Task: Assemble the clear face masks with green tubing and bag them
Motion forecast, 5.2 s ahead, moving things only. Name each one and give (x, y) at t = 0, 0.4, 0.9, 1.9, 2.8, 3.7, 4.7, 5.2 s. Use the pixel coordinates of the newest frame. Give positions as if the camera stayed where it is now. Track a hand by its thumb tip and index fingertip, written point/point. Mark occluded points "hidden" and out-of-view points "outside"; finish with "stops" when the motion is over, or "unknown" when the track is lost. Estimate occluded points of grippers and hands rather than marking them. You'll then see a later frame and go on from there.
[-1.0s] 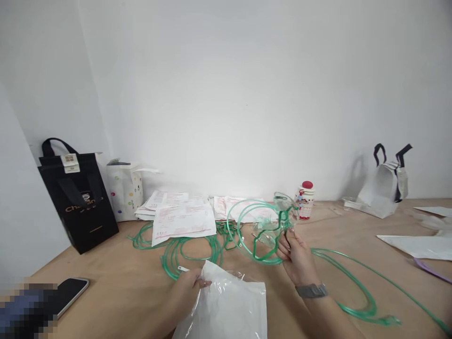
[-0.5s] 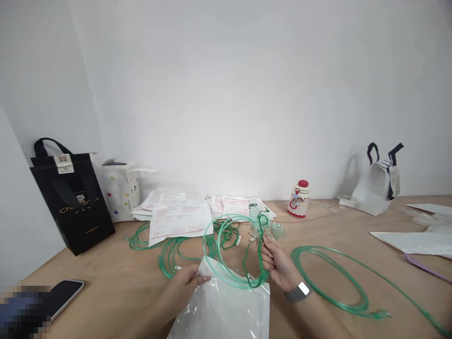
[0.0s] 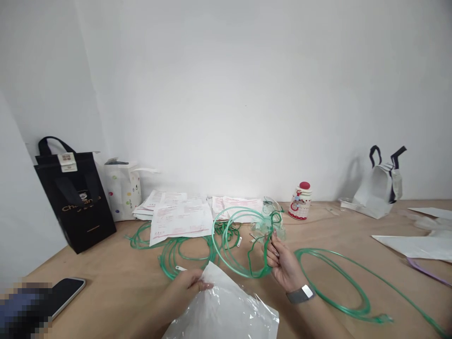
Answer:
clear face mask with coiled green tubing: (247, 240) (238, 253) (238, 269) (233, 308) (215, 315) (212, 309) (198, 301) (208, 318)
clear and white plastic pouch: (219, 303) (212, 300) (205, 304) (188, 320) (199, 316) (204, 314) (189, 310) (204, 315)
right hand: (271, 231)/(273, 243) (259, 238)/(262, 250) (252, 247)/(259, 258) (236, 290)/(253, 304) (231, 291)/(242, 298) (224, 264)/(213, 270) (216, 294)/(207, 287) (231, 276)/(215, 266)

